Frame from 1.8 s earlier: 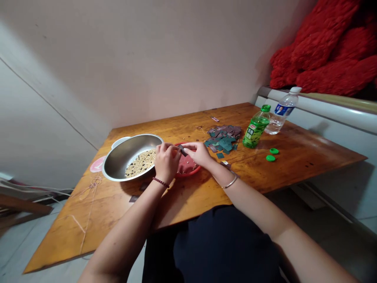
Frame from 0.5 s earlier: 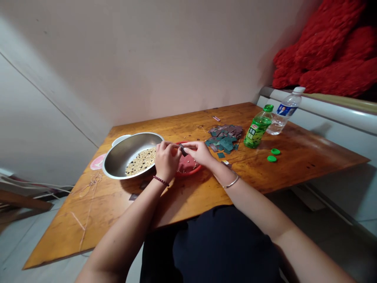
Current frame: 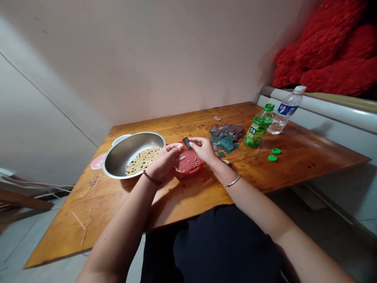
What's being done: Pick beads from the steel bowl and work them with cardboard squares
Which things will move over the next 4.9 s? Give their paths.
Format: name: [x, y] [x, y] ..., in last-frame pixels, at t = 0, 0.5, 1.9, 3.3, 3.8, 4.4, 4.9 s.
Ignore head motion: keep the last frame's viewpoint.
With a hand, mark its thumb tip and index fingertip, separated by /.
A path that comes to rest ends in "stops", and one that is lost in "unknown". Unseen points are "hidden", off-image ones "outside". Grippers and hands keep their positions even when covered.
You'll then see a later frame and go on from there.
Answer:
left hand: [183, 147]/[185, 150] [184, 150]/[183, 149] [155, 134]/[156, 135] [148, 157]/[148, 156] [151, 152]/[148, 154] [152, 153]/[151, 155] [176, 149]/[177, 146]

